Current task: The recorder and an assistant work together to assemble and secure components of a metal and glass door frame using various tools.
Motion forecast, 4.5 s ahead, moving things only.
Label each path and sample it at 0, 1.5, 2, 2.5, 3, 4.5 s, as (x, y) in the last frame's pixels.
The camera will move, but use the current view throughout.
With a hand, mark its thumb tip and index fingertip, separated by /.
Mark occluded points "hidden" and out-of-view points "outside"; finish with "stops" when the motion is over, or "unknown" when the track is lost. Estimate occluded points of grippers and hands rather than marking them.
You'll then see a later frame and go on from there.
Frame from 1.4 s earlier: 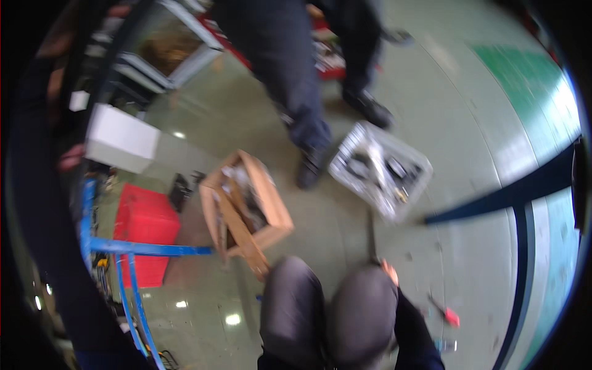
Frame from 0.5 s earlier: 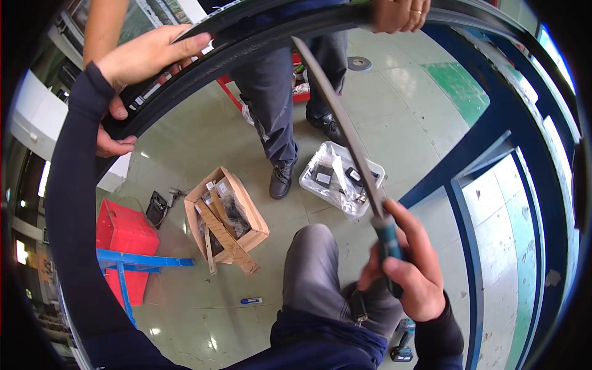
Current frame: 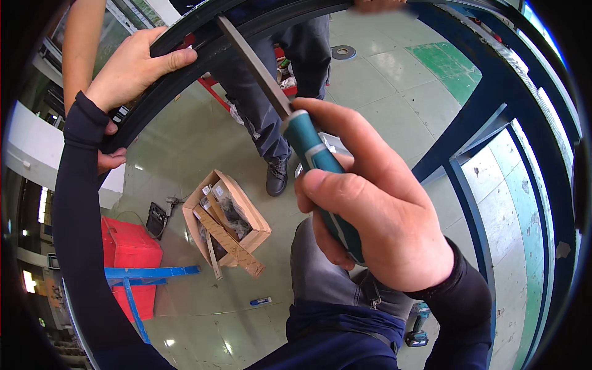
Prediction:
metal file with teal handle: (296, 128) (258, 52) (256, 47) (264, 59) (319, 120) (249, 46)
left hand: (194, 53)/(175, 55) (194, 17)/(162, 51) (198, 16)/(165, 48) (192, 17)/(164, 44) (184, 17)/(166, 46) (195, 19)/(166, 49)
right hand: (326, 180)/(305, 114) (289, 88)/(251, 80) (292, 112)/(248, 91) (291, 114)/(277, 103) (351, 201)/(324, 102) (247, 68)/(238, 61)

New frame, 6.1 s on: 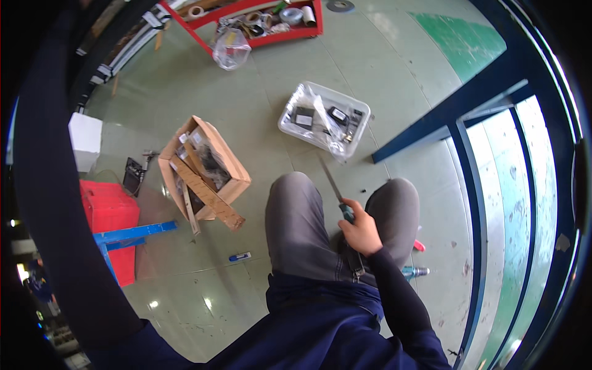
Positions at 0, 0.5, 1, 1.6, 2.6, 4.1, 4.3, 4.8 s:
metal file with teal handle: (338, 192) (321, 185) stops
small black plug: (364, 191) (364, 191) (364, 191) hidden (302, 102) (274, 89) (193, 98) (281, 242)
right hand: (344, 221)/(346, 200) (334, 196)/(342, 178) (405, 193)/(407, 187) (377, 181)/(380, 178) outside outside unknown

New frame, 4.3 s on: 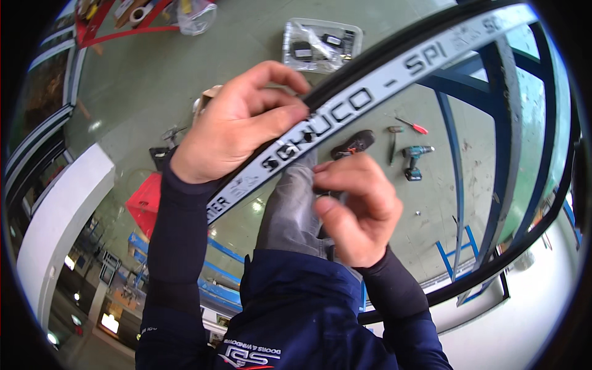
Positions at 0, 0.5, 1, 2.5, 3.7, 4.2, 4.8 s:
teal cordless drill: (413, 160) (413, 160) (413, 160) (413, 160) (394, 182) (442, 274) (438, 310)
small black plug: (321, 191) (354, 191) (378, 184) hidden hidden hidden hidden
left hand: (299, 108)/(302, 89) (286, 108)/(278, 89) (303, 114)/(293, 96) (317, 185)/(310, 191) (333, 197)/(323, 204) (267, 101)/(258, 113) (292, 148)/(256, 142)
right hand: (322, 200)/(323, 176) (362, 195)/(357, 185) (382, 186)/(382, 173) (401, 174)/(412, 170) (392, 180)/(399, 178) (423, 290)/(433, 279) (413, 333)/(426, 302)

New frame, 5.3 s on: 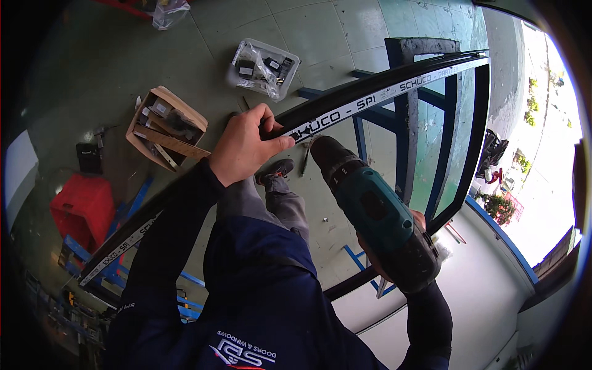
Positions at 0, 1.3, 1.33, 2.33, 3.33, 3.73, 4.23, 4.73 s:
teal cordless drill: (377, 217) (374, 257) (375, 258) (382, 212) (411, 233) (398, 228) (382, 219) (387, 210)
left hand: (289, 141)/(261, 132) (283, 136)/(267, 116) (281, 138)/(264, 119) (285, 146)/(258, 132) (277, 142)/(256, 129) (283, 141)/(260, 130) stops
right hand: (361, 235)/(366, 209) (343, 277)/(352, 255) (348, 276)/(358, 253) (351, 246)/(359, 217) (350, 242)/(356, 225) (343, 227)/(350, 209) (355, 250)/(360, 230) (363, 238)/(355, 229)

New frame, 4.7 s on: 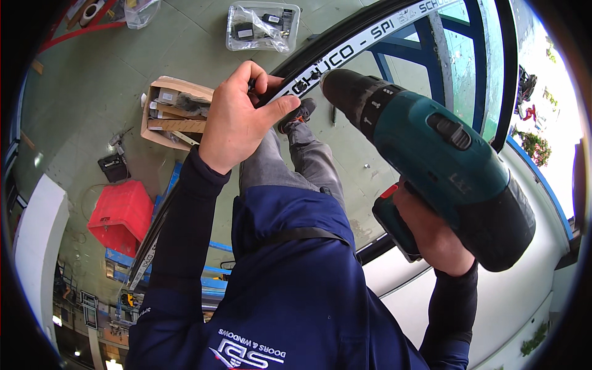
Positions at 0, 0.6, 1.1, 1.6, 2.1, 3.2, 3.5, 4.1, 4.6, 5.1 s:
teal cordless drill: (435, 166) (435, 167) (437, 214) (400, 207) (344, 159) (334, 116) stops
small black plug: (252, 84) (250, 85) (249, 76) (265, 55) hidden hidden hidden (311, 109) hidden hidden
left hand: (295, 98)/(260, 93) (294, 100)/(259, 95) (286, 94)/(260, 82) (285, 80)/(274, 58) (247, 84)/(219, 45) (241, 73)/(237, 53) (322, 137)/(315, 130) (294, 119)/(283, 98) (295, 56)/(295, 62) (295, 54)/(296, 64)
right hand: (407, 201)/(396, 191) (408, 200)/(398, 192) (428, 227)/(440, 206) (389, 230)/(393, 213) (341, 156)/(346, 148) (317, 119)/(317, 112) (328, 162)/(342, 126) (316, 116)/(310, 99) (303, 86)/(300, 75) (313, 80)/(304, 71)

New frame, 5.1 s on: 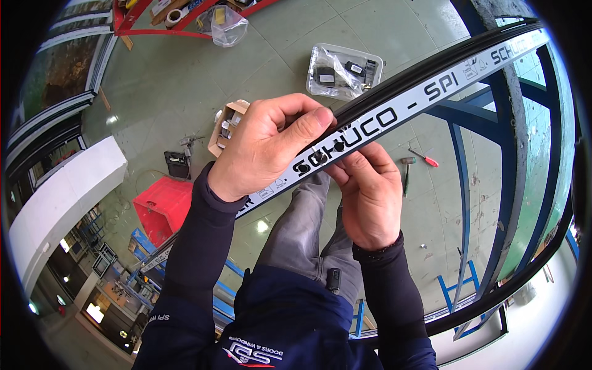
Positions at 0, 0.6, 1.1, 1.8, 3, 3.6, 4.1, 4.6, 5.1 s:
small black plug: (389, 129) (389, 129) (389, 129) (389, 129) (389, 129) (389, 129) (389, 129) (381, 149) (363, 189)
left hand: (324, 113)/(333, 126) (314, 92)/(337, 117) (336, 131)/(337, 117) (326, 102)/(327, 103) (325, 77)/(319, 101) (237, 91)/(237, 82) unknown
right hand: (352, 149)/(344, 135) (358, 150)/(364, 135) (368, 155)/(377, 156) (357, 158)/(351, 144) (387, 175)/(378, 162) (381, 192)/(382, 191) (386, 130)/(390, 124) (355, 182)/(353, 185) (351, 185)/(348, 183)

